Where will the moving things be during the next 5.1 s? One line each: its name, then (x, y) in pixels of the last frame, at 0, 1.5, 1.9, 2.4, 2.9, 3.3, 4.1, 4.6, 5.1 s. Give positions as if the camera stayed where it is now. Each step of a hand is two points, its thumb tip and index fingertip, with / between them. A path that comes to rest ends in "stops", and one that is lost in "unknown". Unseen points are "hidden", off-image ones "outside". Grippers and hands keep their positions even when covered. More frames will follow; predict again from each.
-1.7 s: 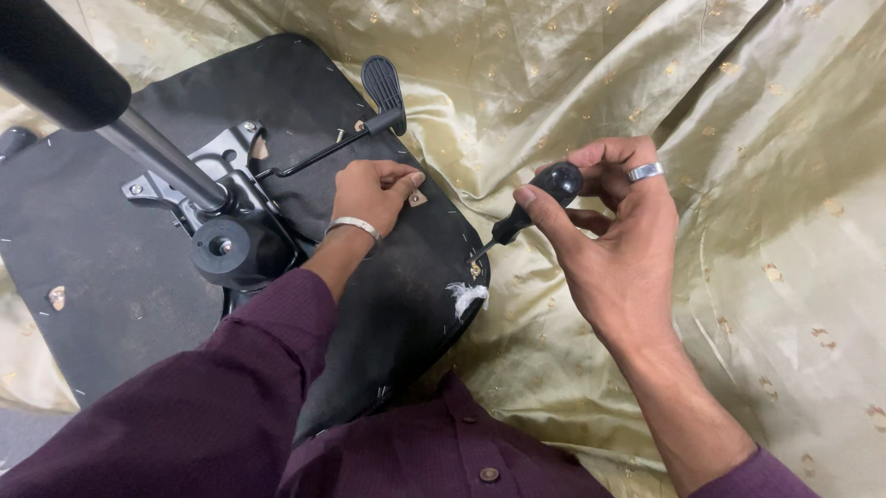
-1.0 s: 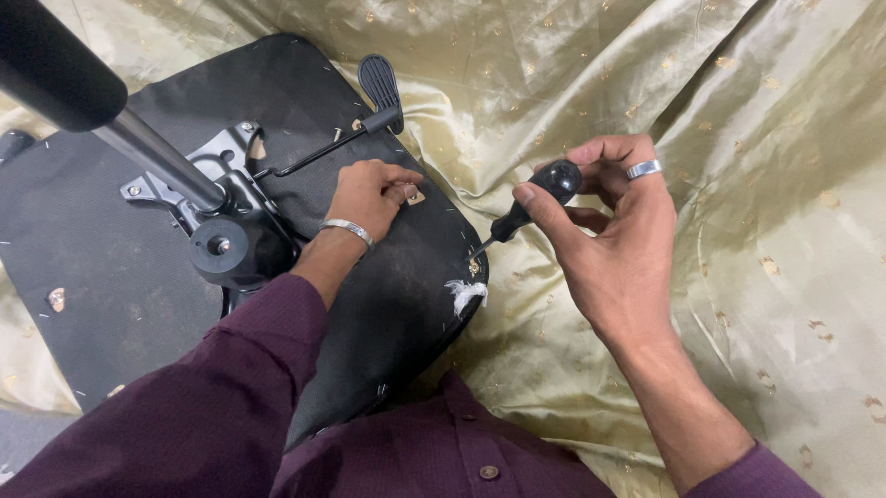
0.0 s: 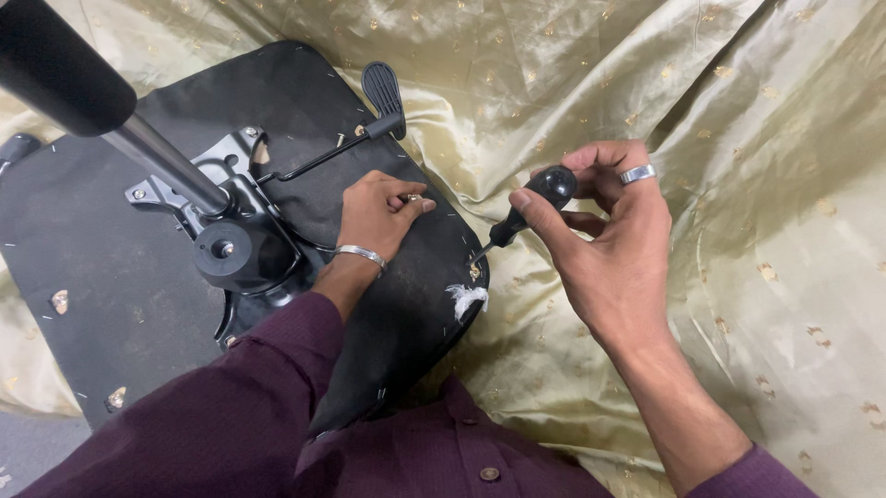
black-handled screwdriver: (523, 214) (521, 214) (521, 217) (516, 210) (476, 134) (464, 122) (440, 126) (425, 130) (425, 133)
right hand: (520, 197)/(569, 166) (515, 197)/(565, 167) (518, 201)/(569, 173) (512, 193)/(558, 160) (486, 116)/(510, 60) (477, 102)/(490, 43) (453, 109)/(445, 56) (427, 101)/(418, 57) (414, 94)/(415, 56)

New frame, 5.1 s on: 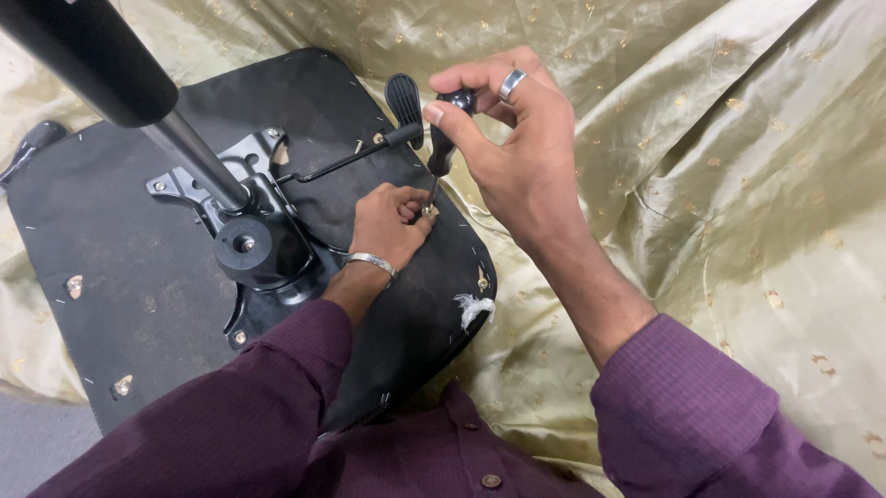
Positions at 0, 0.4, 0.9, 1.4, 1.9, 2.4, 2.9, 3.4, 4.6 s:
right hand: (435, 106)/(439, 71) (466, 106)/(462, 66) (455, 110)/(448, 70) (461, 106)/(457, 80) (446, 130)/(437, 83) (451, 127)/(437, 77) (445, 124)/(428, 79) (446, 125)/(428, 83) (431, 129)/(437, 78)

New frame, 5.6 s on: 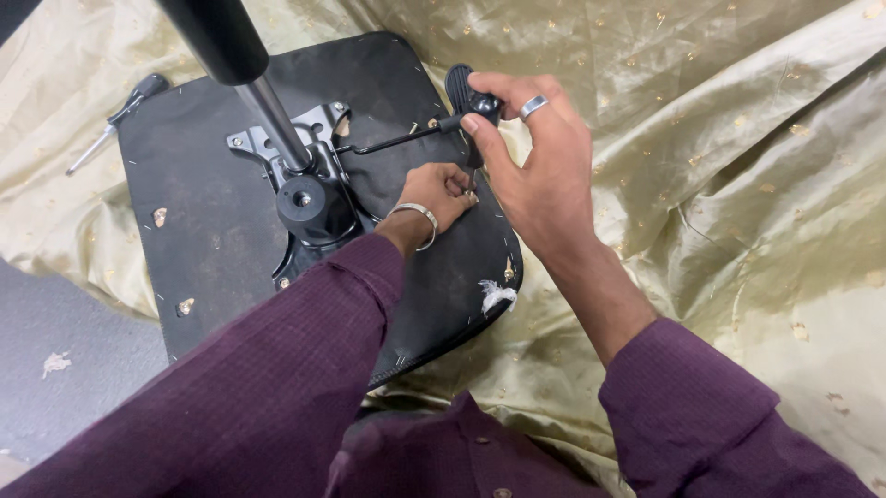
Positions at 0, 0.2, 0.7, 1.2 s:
black-handled screwdriver: (478, 142) (494, 134) (472, 140) (477, 126)
right hand: (473, 123)/(480, 82) (489, 100)/(517, 72) (481, 104)/(483, 66) (476, 80)/(480, 43)

